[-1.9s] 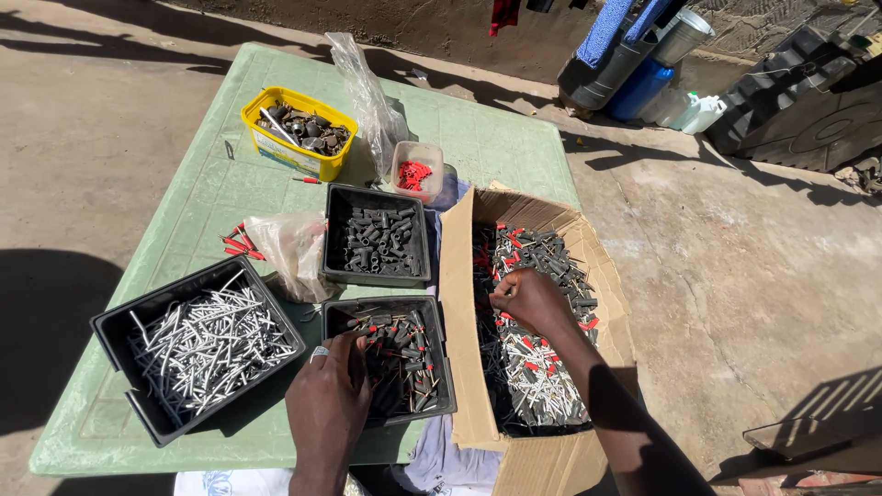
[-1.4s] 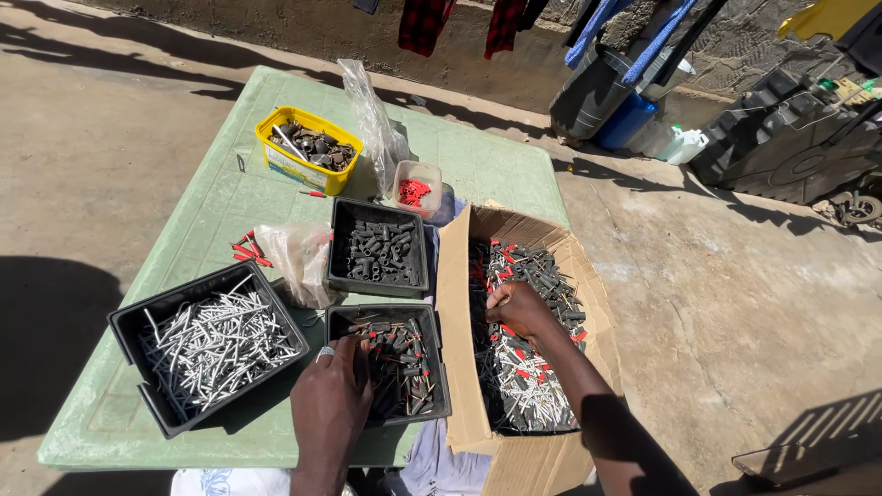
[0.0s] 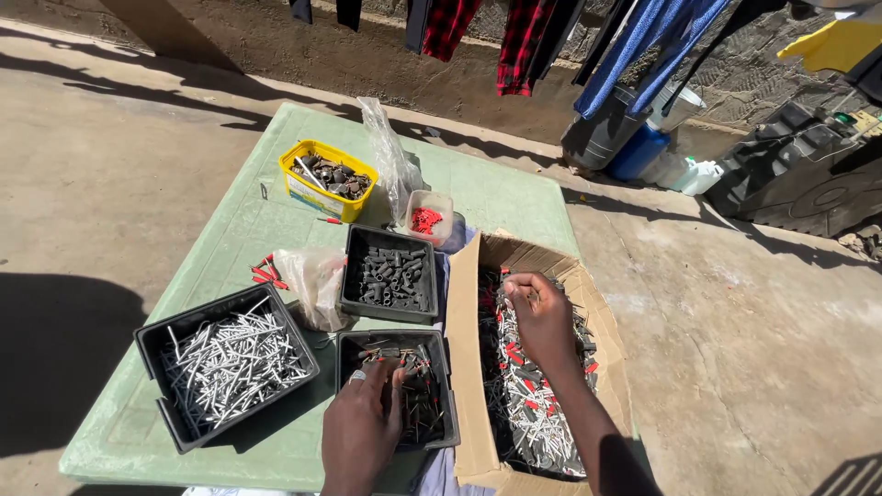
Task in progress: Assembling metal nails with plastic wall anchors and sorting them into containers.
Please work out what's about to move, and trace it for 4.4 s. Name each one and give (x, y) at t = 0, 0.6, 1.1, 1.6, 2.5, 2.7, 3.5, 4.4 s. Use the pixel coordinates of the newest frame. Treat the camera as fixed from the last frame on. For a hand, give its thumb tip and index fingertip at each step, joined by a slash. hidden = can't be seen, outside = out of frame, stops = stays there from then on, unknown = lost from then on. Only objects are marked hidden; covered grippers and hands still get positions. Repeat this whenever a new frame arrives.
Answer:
left hand: (401, 376)/(398, 365) (382, 365)/(396, 344) (382, 369)/(397, 363) (380, 369)/(386, 360) (398, 401)/(402, 363) (400, 399)/(396, 381) (386, 389)/(378, 349) (398, 388)/(389, 361)
right hand: (509, 286)/(506, 288) (415, 347)/(405, 332) (421, 357)/(425, 351) (417, 361)/(416, 358) (417, 369)/(415, 372) (417, 372)/(419, 386) (550, 288)/(531, 305) (558, 417)/(553, 422)

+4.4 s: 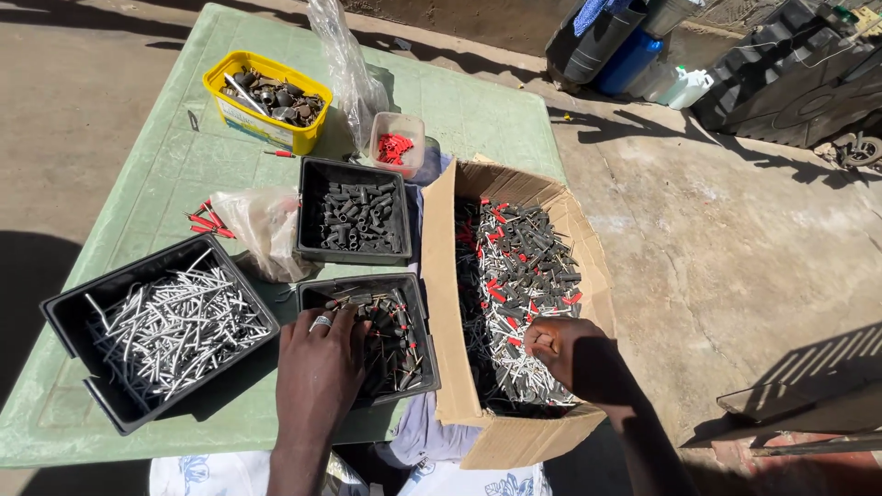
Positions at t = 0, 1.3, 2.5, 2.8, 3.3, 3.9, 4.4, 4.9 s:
left hand: (366, 334)/(355, 306) (408, 374)/(423, 351) (390, 347)/(379, 344) stops
right hand: (539, 350)/(534, 355) (434, 359)/(430, 370) (478, 287)/(477, 271) (481, 301)/(471, 280) (482, 295)/(488, 276) (474, 299)/(473, 272) (503, 292)/(492, 272) (515, 266)/(504, 253)

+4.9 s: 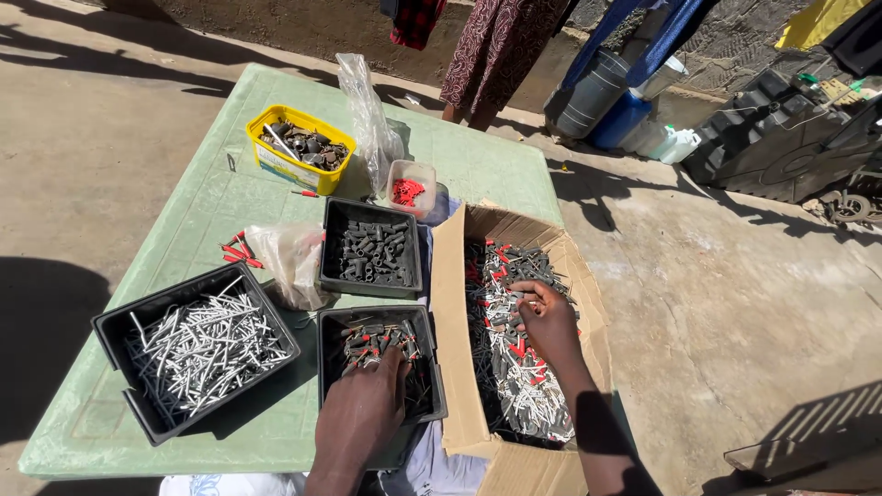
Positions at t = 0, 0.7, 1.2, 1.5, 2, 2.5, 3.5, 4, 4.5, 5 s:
left hand: (405, 372)/(394, 371) (405, 376)/(395, 372) (403, 374)/(393, 374) (403, 376)/(393, 374) (405, 372)/(395, 372) (404, 376)/(394, 371) (408, 373)/(397, 369) (407, 372)/(397, 371) (400, 365)/(409, 360) (378, 359)/(376, 350)
right hand: (519, 302)/(510, 290) (516, 302)/(506, 296) (505, 326)/(504, 315) (483, 329)/(477, 303) (494, 350)/(483, 333) (497, 327)/(499, 331) (505, 308)/(500, 303) (493, 327)/(487, 327) (421, 324)/(414, 318) (368, 354)/(359, 360)

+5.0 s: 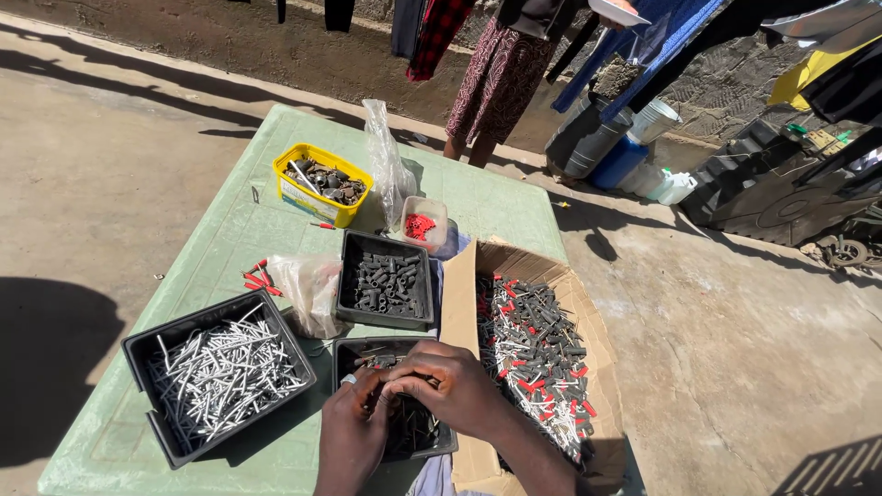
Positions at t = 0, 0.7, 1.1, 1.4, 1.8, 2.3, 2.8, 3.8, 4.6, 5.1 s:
nail with red plastic sleeve: (423, 354) (402, 360) (405, 351) (405, 355) (406, 359) (402, 373) (400, 370) (402, 364) hidden hidden
left hand: (397, 386)/(394, 377) (374, 392)/(392, 357) (389, 375)/(394, 357) (387, 375)/(388, 371) (366, 365)/(376, 358) (369, 367)/(382, 362) (370, 370)/(380, 361) (387, 368)/(384, 366) (374, 377)/(372, 366) (399, 394)/(393, 374)
right hand: (391, 379)/(382, 385) (415, 354)/(414, 360) (417, 351)/(419, 358) (417, 356)/(417, 360) (418, 360)/(419, 367) (412, 370)/(415, 376) (412, 372)/(413, 369) (418, 355)/(409, 348) (543, 308)/(535, 305) (536, 367)/(532, 363)

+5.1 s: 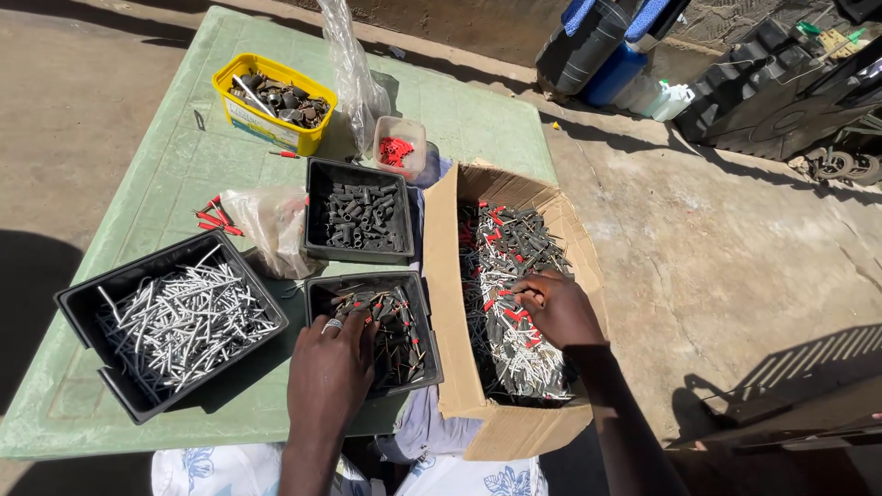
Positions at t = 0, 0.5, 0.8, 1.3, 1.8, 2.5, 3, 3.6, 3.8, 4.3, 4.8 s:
right hand: (518, 297)/(513, 294) (527, 320)/(523, 307) (549, 328)/(543, 320) (544, 325)/(550, 332) (531, 325)/(533, 332) (532, 314)/(527, 316) (521, 309)/(521, 308) (489, 307)/(482, 291) (491, 311)/(497, 307) (532, 302)/(537, 300) (518, 296)/(527, 298)

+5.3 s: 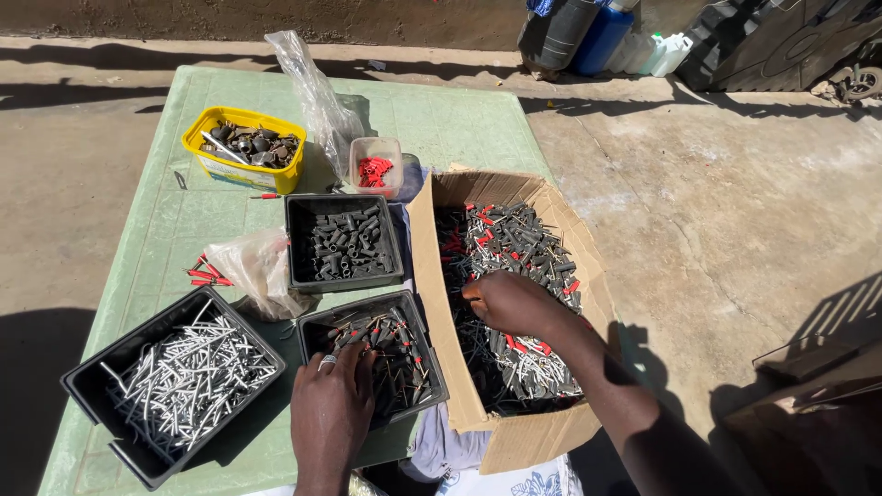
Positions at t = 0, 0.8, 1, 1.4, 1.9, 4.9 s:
right hand: (486, 306)/(492, 308) (514, 335)/(487, 329) (514, 316)/(493, 314) (477, 287)/(469, 264) (540, 299)/(550, 309) (491, 308)/(499, 315)

